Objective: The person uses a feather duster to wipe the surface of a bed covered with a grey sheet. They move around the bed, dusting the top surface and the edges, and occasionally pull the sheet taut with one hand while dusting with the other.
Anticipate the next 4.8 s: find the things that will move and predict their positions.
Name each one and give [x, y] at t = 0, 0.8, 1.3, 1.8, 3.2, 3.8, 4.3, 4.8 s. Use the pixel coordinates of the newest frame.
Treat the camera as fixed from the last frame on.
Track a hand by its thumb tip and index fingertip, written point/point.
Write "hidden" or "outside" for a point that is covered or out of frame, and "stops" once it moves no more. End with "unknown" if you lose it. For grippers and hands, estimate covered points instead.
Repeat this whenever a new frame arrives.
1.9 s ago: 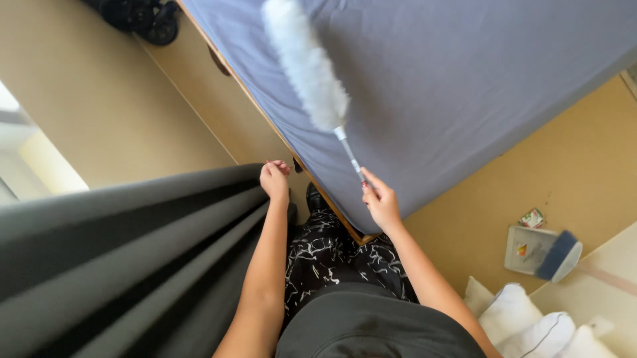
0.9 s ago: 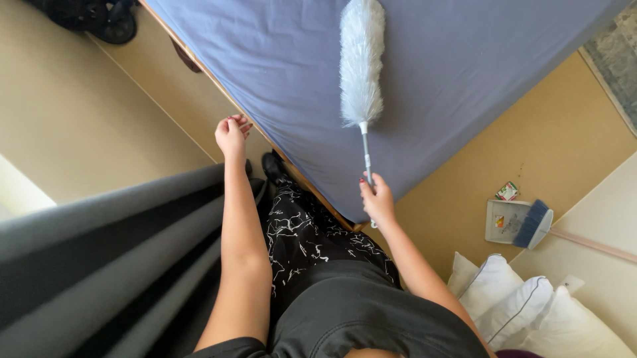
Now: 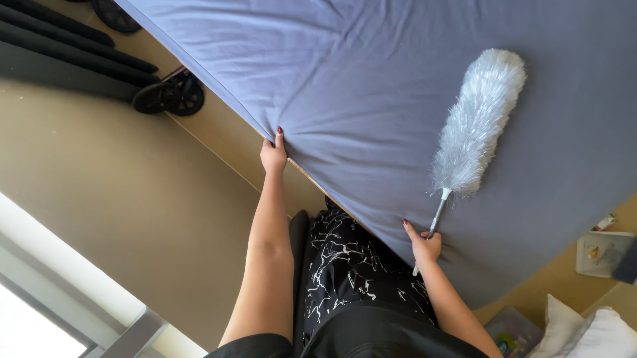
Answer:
fluffy grey-white feather duster: [472, 137] [472, 142] [466, 143] [479, 138] [400, 69] [322, 67] [239, 125] [459, 21]
blue-grey fitted bed sheet: [398, 114] [390, 124] [407, 126] [429, 135] [386, 105] [407, 104] stops
left hand: [280, 128]/[278, 141] [287, 149]/[293, 165] [327, 185]/[324, 202] [323, 182]/[329, 193] [294, 153]/[307, 172] [317, 166]/[309, 150] [255, 153]/[232, 142] [301, 155]/[280, 136]
right hand: [406, 223]/[424, 234] [420, 236]/[435, 241] [422, 244]/[429, 251] [477, 232]/[466, 237] [377, 160]/[370, 177] [345, 168]/[346, 175] [337, 156]/[347, 159] [398, 98]/[384, 107]

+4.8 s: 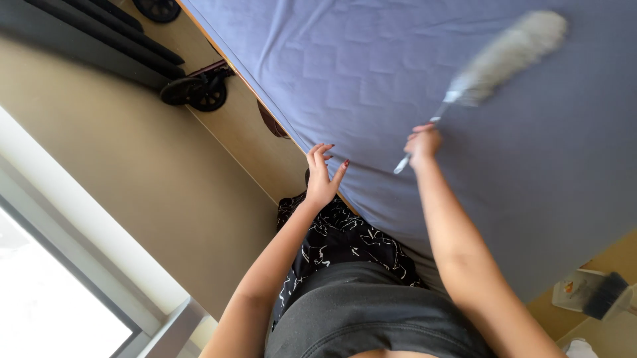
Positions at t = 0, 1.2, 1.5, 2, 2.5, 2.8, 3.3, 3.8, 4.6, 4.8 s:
fluffy grey-white feather duster: [498, 66] outside [598, 107] [396, 100] [468, 102] [294, 157] [400, 105] [590, 104] [523, 97] [597, 113]
left hand: [347, 164]/[329, 144] [394, 209]/[396, 174] [377, 223]/[386, 186] [375, 224]/[385, 187] [380, 203]/[376, 186] [350, 193]/[343, 195] [426, 200]/[426, 191] [384, 221]/[381, 182] stops
right hand: [431, 123]/[417, 129] [575, 213]/[581, 201] [532, 175]/[530, 171] [452, 209]/[453, 193] [441, 197]/[438, 196] [371, 219]/[365, 205] [447, 224]/[445, 212] [546, 168]/[538, 171] [542, 181]/[542, 171] [544, 178]/[548, 170]

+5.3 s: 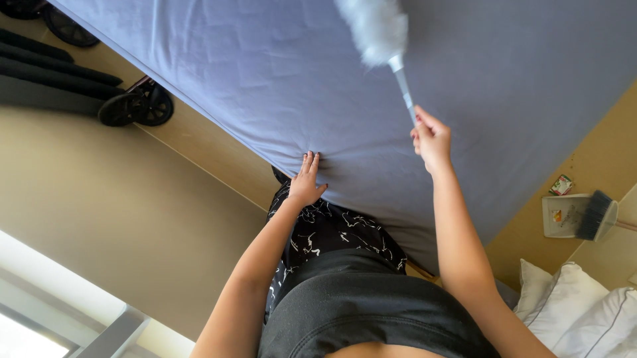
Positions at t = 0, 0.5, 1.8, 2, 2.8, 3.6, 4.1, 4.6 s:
fluffy grey-white feather duster: [378, 30] [276, 66] [259, 93] [220, 120] [394, 118] [254, 75] [380, 173] [155, 59]
left hand: [326, 187]/[316, 153] [325, 183]/[315, 152] [315, 159]/[317, 159] [302, 160]/[292, 167] [323, 170]/[316, 169] [250, 166]/[247, 168] [307, 193]/[301, 191] [198, 137]/[204, 144]
right hand: [412, 124]/[406, 113] [370, 125]/[362, 115] [332, 171]/[325, 162] [308, 195]/[304, 182] [366, 172]/[359, 179] [362, 185]/[358, 187] [362, 192]/[365, 190] [366, 184]/[362, 187]

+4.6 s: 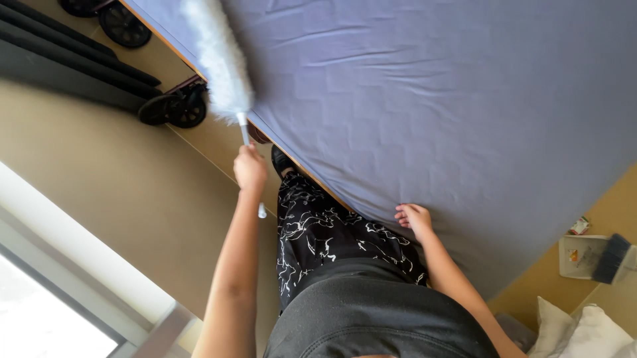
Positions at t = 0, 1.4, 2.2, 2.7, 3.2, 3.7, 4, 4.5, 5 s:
fluffy grey-white feather duster: [225, 70] [318, 51] outside [375, 94] [391, 57] outside outside [323, 2] [121, 19]
left hand: [252, 145]/[255, 153] [266, 113]/[266, 121] [177, 55]/[184, 68] [304, 115]/[299, 120] [317, 91]/[312, 99] [317, 32]/[320, 48] outside [264, 64]/[265, 74] [179, 89]/[189, 97]
right hand: [402, 206]/[397, 208] [361, 179]/[359, 188] [356, 176]/[356, 184] [364, 180]/[360, 182] [337, 108]/[332, 110] [318, 64]/[303, 72] [328, 72]/[321, 78] [305, 92]/[301, 94] [344, 123]/[340, 123]

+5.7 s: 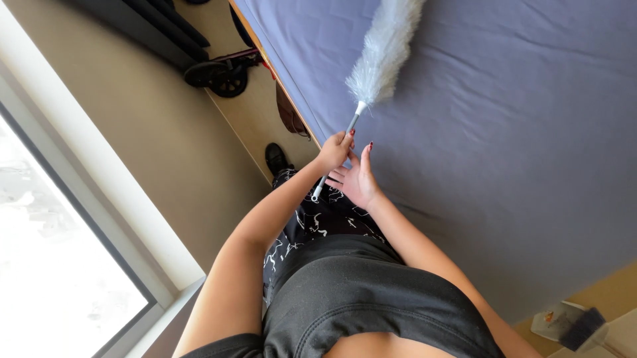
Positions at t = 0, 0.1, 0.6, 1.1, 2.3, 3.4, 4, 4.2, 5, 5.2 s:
fluffy grey-white feather duster: [383, 56] [380, 52] [391, 32] outside outside outside outside outside outside outside
blue-grey fitted bed sheet: [463, 129] [463, 129] [463, 129] [463, 129] [463, 129] outside outside outside outside outside
left hand: [354, 132]/[352, 147] [355, 127]/[353, 142] [367, 122]/[373, 121] [269, 77]/[274, 79] [288, 36]/[287, 39] outside outside outside outside outside
right hand: [371, 146]/[341, 145] [373, 142]/[347, 140] [355, 143]/[336, 143] [269, 105]/[269, 115] [427, 58]/[414, 67] outside outside outside outside outside

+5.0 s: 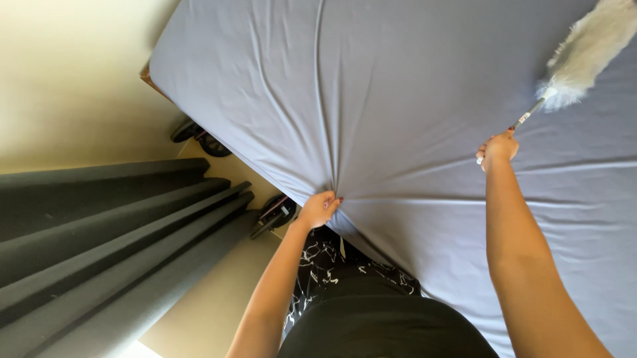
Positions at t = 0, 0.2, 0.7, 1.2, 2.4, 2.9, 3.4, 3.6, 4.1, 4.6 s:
fluffy grey-white feather duster: [579, 64] [526, 8] [270, 77] outside [243, 17] [184, 146] [408, 24] [315, 83] [320, 93] [297, 183]
blue-grey fitted bed sheet: [418, 139] [418, 125] [421, 113] [421, 107] [418, 105] [412, 110] [421, 116] [433, 135] stops
left hand: [339, 201]/[329, 209] [339, 201]/[331, 209] [339, 199]/[327, 207] [349, 188]/[341, 200] [336, 193]/[332, 202] [337, 197]/[335, 206] [338, 201]/[334, 206] [303, 208]/[306, 211] [283, 217]/[290, 224] [322, 234]/[327, 242]
right hand: [514, 129]/[498, 140] [473, 79]/[464, 94] [378, 118]/[381, 122] [452, 39]/[451, 59] [332, 98]/[335, 113] [286, 176]/[292, 186] [392, 126]/[385, 143] [363, 186]/[369, 192] [380, 205]/[379, 213] [382, 250]/[387, 256]

